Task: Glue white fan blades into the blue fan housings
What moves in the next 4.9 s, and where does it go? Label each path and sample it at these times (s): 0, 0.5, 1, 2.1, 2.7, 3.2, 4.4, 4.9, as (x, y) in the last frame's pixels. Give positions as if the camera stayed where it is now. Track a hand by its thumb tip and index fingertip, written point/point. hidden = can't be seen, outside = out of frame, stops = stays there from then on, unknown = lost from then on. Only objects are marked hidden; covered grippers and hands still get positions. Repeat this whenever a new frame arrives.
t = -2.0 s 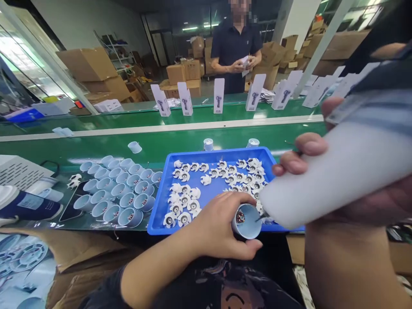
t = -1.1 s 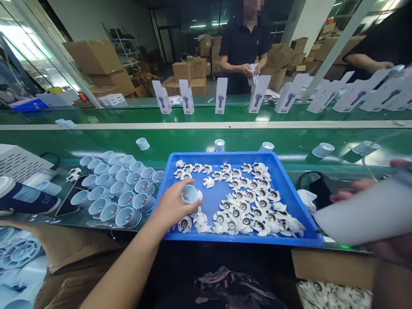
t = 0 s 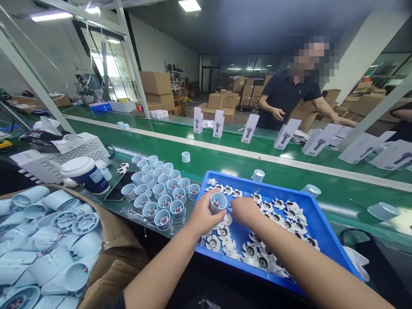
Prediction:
blue fan housing: (218, 203) (226, 238) (238, 247) (256, 175) stops
blue fan housing: (186, 157) (186, 157) (186, 157) (186, 157) (215, 188) (269, 244) (234, 220) (235, 221)
white fan blade: hidden (251, 226) (246, 246) hidden hidden hidden hidden hidden
left hand: (223, 210)/(220, 192) (232, 258)/(233, 223) (246, 255)/(247, 235) (230, 162)/(227, 156) unknown
right hand: (229, 211)/(233, 208) (255, 224)/(245, 222) (244, 246)/(237, 244) unknown

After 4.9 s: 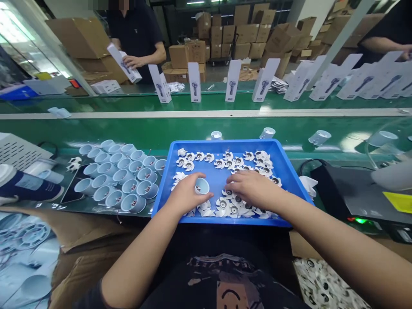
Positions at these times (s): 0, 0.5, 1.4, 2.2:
blue fan housing: (202, 186) (206, 190) (217, 201) (221, 206)
left hand: (210, 194)/(205, 177) (213, 200)/(208, 180) (224, 211)/(223, 188) (223, 202)/(230, 186)
right hand: (235, 189)/(226, 189) (239, 186)/(237, 183) (223, 202)/(216, 197) (225, 200)/(220, 197)

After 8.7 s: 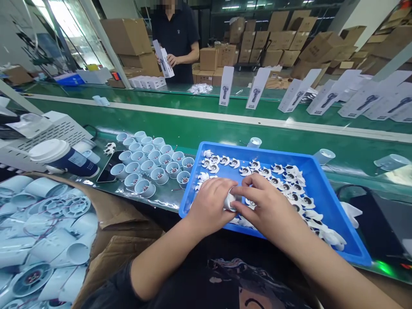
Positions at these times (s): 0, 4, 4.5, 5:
blue fan housing: (229, 201) (233, 140) stops
blue fan housing: hidden (205, 176) (206, 179) (223, 202)
white fan blade: hidden (257, 200) (225, 189) (246, 193)
left hand: (234, 202)/(238, 187) (219, 182)/(210, 168) (219, 186)/(209, 169) (233, 221)/(230, 188)
right hand: (236, 201)/(230, 194) (298, 227)/(288, 214) (237, 201)/(232, 204) (251, 193)/(242, 193)

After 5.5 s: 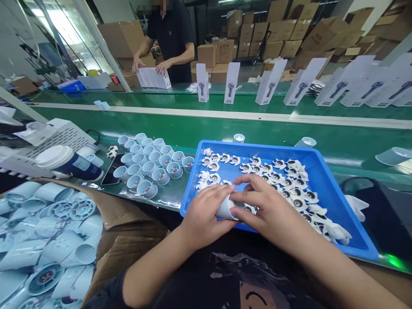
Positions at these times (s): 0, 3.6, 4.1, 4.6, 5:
blue fan housing: (227, 207) (228, 138) stops
blue fan housing: (188, 163) (322, 252) (238, 195) (216, 185) (216, 188)
left hand: (237, 216)/(239, 191) (356, 291)/(335, 240) (250, 207)/(244, 179) (227, 193)/(221, 178) (227, 197)/(221, 178)

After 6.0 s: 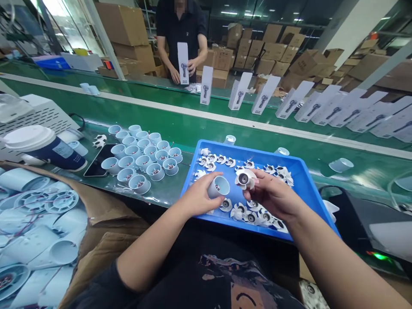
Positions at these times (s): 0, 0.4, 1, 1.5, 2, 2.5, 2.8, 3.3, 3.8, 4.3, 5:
blue fan housing: (219, 187) (225, 201) (231, 206) (242, 214) (246, 222) (234, 209) (234, 210) (234, 212) (238, 214) (230, 210) (231, 204)
white fan blade: (245, 179) (229, 201) (238, 206) (242, 211) (248, 219) (237, 208) (237, 209) (239, 211) (242, 213) (236, 210) (238, 205)
left hand: (223, 199)/(224, 176) (235, 212)/(234, 189) (237, 216)/(239, 192) (248, 223)/(249, 192) (249, 225)/(254, 205) (240, 213)/(238, 194) (235, 215)/(238, 197) (236, 220)/(241, 199) (237, 213)/(240, 199) (239, 222)/(238, 198) (235, 211)/(234, 192)
right hand: (246, 179)/(237, 180) (238, 202)/(229, 197) (246, 207)/(239, 200) (245, 212)/(222, 192) (249, 222)/(225, 202) (244, 216)/(242, 202) (245, 216)/(236, 204) (246, 213)/(240, 206) (246, 209)/(245, 212) (251, 223)/(241, 215) (250, 215)/(244, 210)

